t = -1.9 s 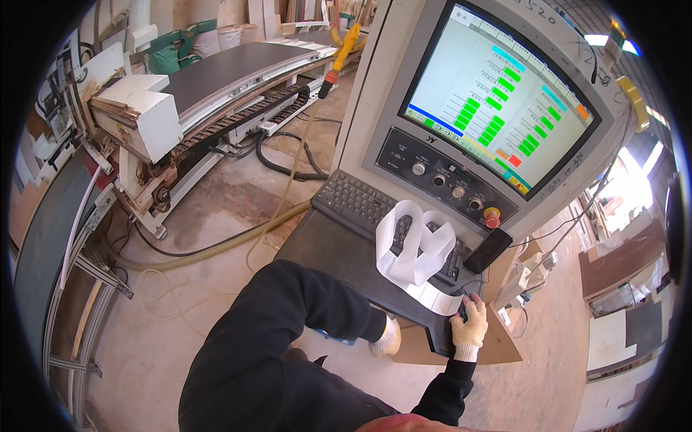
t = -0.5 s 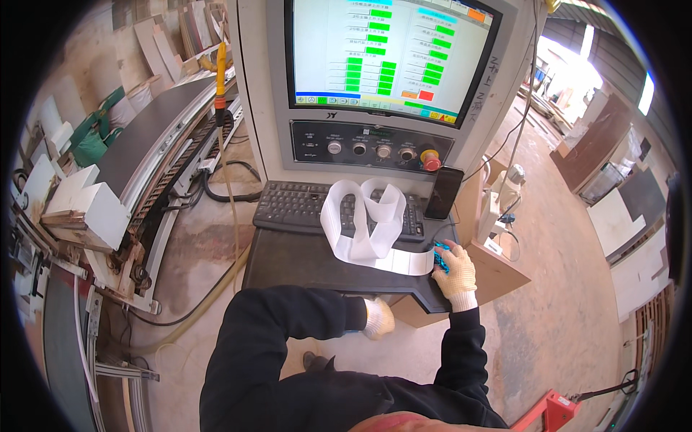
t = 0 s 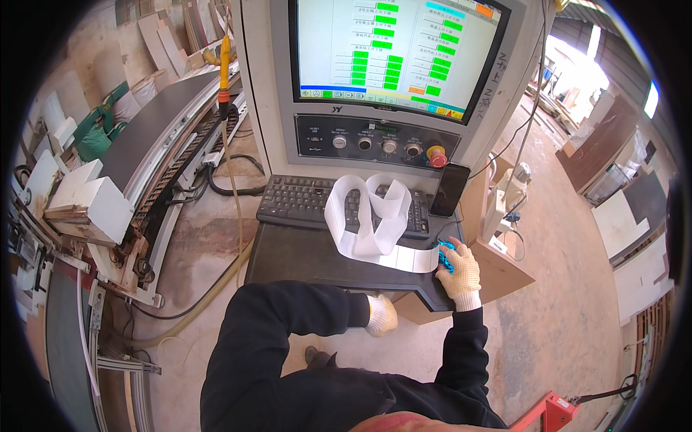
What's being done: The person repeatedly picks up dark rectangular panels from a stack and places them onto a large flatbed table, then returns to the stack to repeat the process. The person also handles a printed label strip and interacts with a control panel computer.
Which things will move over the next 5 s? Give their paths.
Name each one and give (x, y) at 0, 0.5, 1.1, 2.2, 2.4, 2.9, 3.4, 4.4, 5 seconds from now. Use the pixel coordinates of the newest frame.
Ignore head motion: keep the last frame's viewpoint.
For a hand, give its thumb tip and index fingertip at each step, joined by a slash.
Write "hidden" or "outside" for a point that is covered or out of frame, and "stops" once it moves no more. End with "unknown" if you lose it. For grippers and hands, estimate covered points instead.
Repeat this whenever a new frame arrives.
white printed label strip: (370, 222) (370, 222) (370, 222) (370, 222) (370, 222) (371, 211) (236, 398) (212, 415) (239, 394)
left hand: (377, 328)/(377, 324) (376, 328)/(377, 324) (374, 332)/(378, 325) (370, 334)/(370, 328) (367, 330)/(368, 324) (341, 338)/(341, 334) outside (254, 430)/(247, 413) (223, 408)/(224, 407)
right hand: (441, 269)/(441, 248) (441, 267)/(444, 244) (440, 267)/(442, 247) (459, 261)/(466, 244) (459, 263)/(465, 248) (386, 252)/(391, 235) outside (250, 428)/(241, 423) (264, 367)/(247, 355)

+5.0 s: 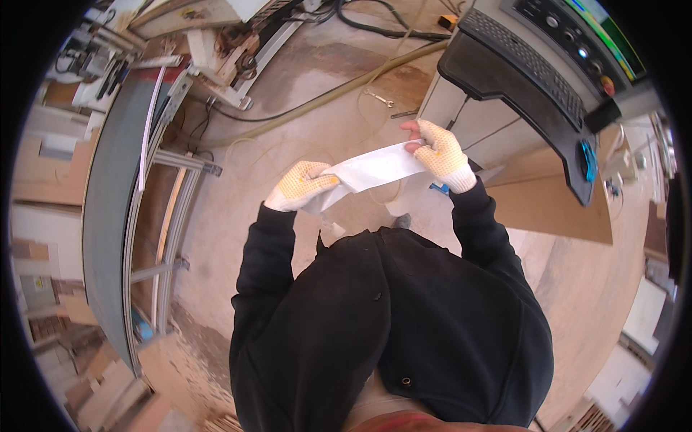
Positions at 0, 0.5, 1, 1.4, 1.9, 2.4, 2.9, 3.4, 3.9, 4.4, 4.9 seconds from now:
white printed label strip: (370, 170) (365, 162) (331, 158) (303, 139) (305, 122) (345, 131) (306, 147) (340, 121) (341, 137) (338, 137) (334, 139)
left hand: (337, 183)/(336, 185) (269, 167)/(264, 169) (227, 168)/(226, 174) (285, 118)/(299, 119) (235, 88)/(250, 79) (347, 162)/(352, 162) (317, 135)/(336, 139) (329, 145)/(328, 131) (304, 165)/(314, 160) (295, 167)/(308, 158) (292, 169)/(304, 158)
right hand: (417, 149)/(404, 130) (453, 158)/(441, 143) (462, 135)/(463, 124) (333, 168)/(331, 138) (338, 171)/(327, 167) (344, 101)/(340, 101) (339, 147)/(332, 132) (347, 135)/(349, 145) (382, 119)/(384, 121) (386, 113)/(382, 125) (384, 115)/(379, 128)

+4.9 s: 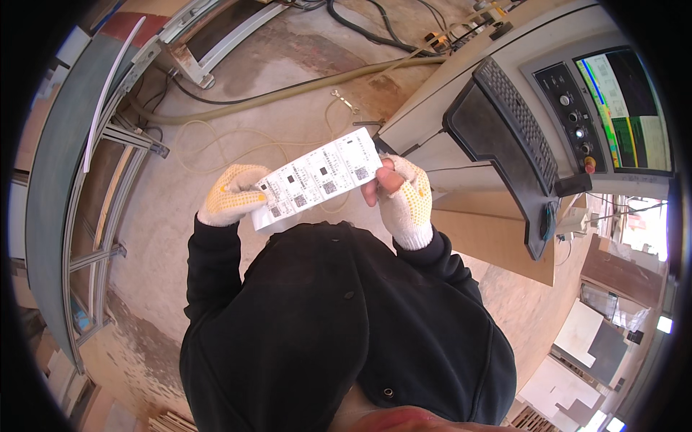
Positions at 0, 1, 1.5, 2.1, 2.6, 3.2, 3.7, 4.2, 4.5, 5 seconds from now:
white printed label strip: (317, 178) (312, 189) (308, 194) (309, 195) (312, 190) (341, 163) (522, 165) (500, 157) (453, 101) (440, 103)
black smartphone: (573, 185) (573, 185) (573, 185) (573, 185) (573, 185) (573, 185) (573, 185) (580, 179) (575, 175) (597, 242)
left hand: (265, 204)/(277, 189) (258, 216)/(270, 201) (254, 222)/(266, 206) (256, 223)/(265, 208) (259, 217)/(267, 204) (269, 131)/(272, 125) (491, 116)/(487, 107) (494, 138)/(503, 127) (495, 152)/(504, 144) (486, 152)/(480, 139)
right hand: (381, 169)/(371, 181) (376, 181)/(360, 192) (372, 187)/(358, 197) (374, 187)/(359, 196) (375, 181)/(364, 192) (434, 212)/(428, 205) (553, 239)/(549, 241) (590, 197)/(588, 199) (583, 179)/(582, 189) (605, 252)/(607, 242)

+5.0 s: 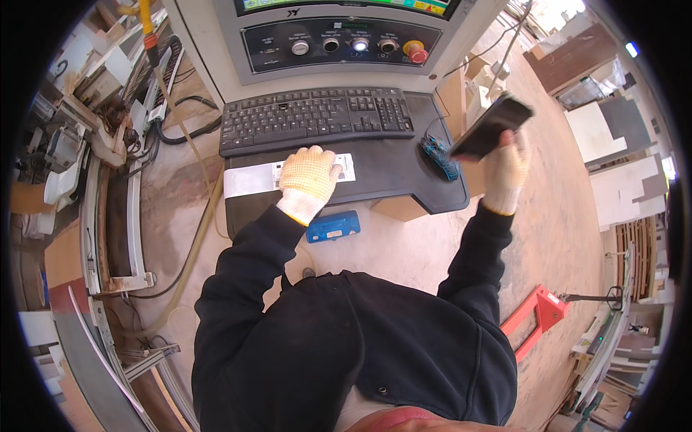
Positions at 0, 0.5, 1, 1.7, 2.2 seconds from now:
white printed label strip: (276, 177) (260, 172) (252, 167) (251, 164) (251, 179)
black smartphone: (491, 129) (357, 121) (340, 130) (384, 148) (384, 148)
left hand: (337, 169)/(325, 165) (311, 154)/(311, 145) (300, 149)/(303, 141) (294, 141)/(298, 133) (278, 218)/(295, 223)
right hand: (504, 132)/(499, 119) (370, 118)/(371, 110) (355, 120)/(355, 115) (314, 154)/(316, 142) (297, 181)/(298, 178)

